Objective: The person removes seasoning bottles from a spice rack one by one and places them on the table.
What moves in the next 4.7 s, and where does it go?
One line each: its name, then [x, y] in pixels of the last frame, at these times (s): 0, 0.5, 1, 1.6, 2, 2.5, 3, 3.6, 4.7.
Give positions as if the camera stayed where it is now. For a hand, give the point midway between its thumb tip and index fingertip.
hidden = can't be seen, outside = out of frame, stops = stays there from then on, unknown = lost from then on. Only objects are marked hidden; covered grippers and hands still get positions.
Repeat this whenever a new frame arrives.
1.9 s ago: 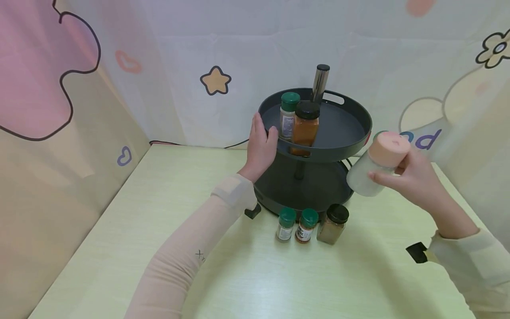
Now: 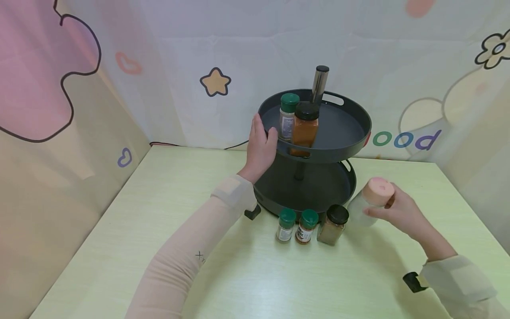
frosted shaker with pink lid: [370, 202] [365, 209] [362, 214] [361, 216] stops
right hand: [363, 196] [359, 203] [356, 208] [354, 211] [354, 211] [355, 209] [358, 201] [362, 192] [363, 182]

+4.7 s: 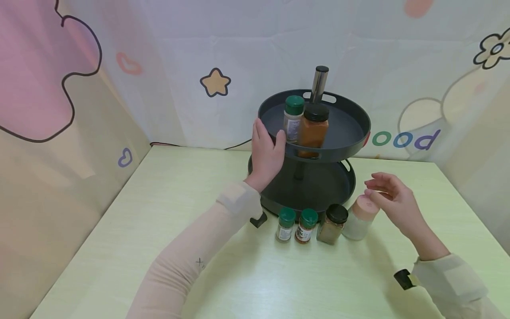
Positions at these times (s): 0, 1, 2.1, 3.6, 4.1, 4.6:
orange spice jar with black lid: [312, 131] [320, 131] [324, 131] hidden [334, 131] [335, 129]
tall white spice bottle with green lid: [292, 119] [297, 120] [300, 122] hidden [307, 123] [307, 123]
right hand: [362, 182] [360, 184] [364, 158] [347, 131] [336, 124] [329, 130]

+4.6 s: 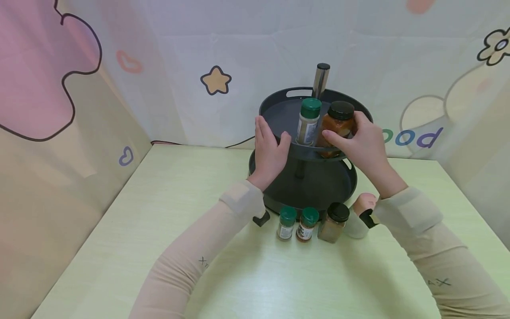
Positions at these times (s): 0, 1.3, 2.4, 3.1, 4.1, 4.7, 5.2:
orange spice jar with black lid: [336, 128] [347, 117] [368, 116] [388, 132] [402, 158] [409, 171] [409, 182]
right hand: [330, 128] [341, 115] [360, 113] [379, 130] [392, 155] [400, 167] [401, 179]

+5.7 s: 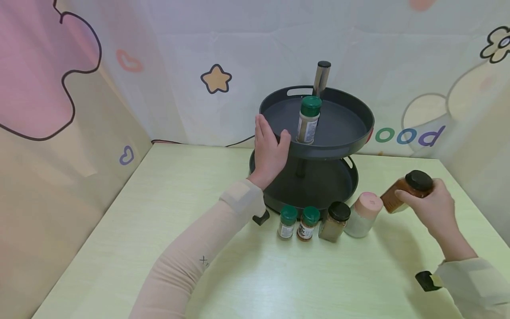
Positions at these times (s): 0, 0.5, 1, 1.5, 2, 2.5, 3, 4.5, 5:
orange spice jar with black lid: [406, 191] [401, 200] [397, 209] [395, 213] [395, 214] [393, 217] [386, 222] stops
right hand: [400, 187] [393, 196] [389, 203] [386, 206] [385, 208] [387, 204] [394, 197] [380, 155] [364, 139]

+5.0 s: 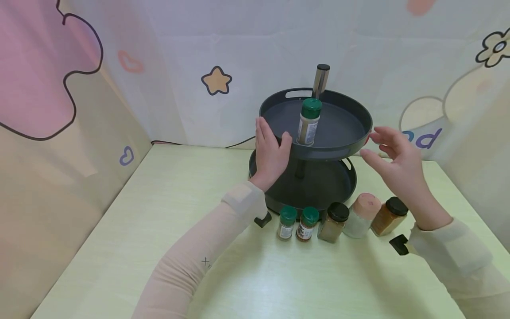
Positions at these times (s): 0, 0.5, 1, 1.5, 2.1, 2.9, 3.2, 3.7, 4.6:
tall white spice bottle with green lid: [309, 122] [309, 122] [309, 122] [309, 122] [308, 121] [308, 122] [310, 123] [312, 121] [321, 115]
right hand: [362, 141] [349, 131] [334, 124] [321, 120] [311, 119] [304, 126] [305, 126] [308, 124] [315, 114]

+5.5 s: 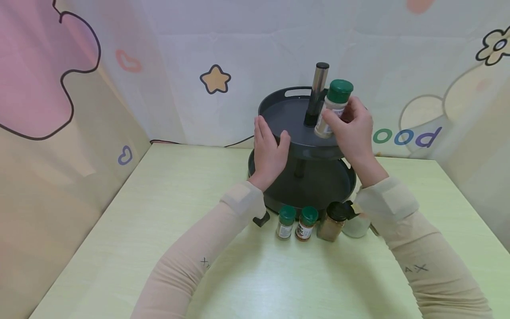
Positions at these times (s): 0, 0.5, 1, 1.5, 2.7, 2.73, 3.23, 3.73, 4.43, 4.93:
tall white spice bottle with green lid: [333, 109] [347, 116] [361, 127] [370, 140] [391, 167] [392, 168] [405, 173] [421, 178] [429, 186] [426, 196]
right hand: [325, 107] [338, 113] [351, 124] [359, 136] [379, 163] [380, 164] [393, 169] [406, 173] [416, 181] [411, 193]

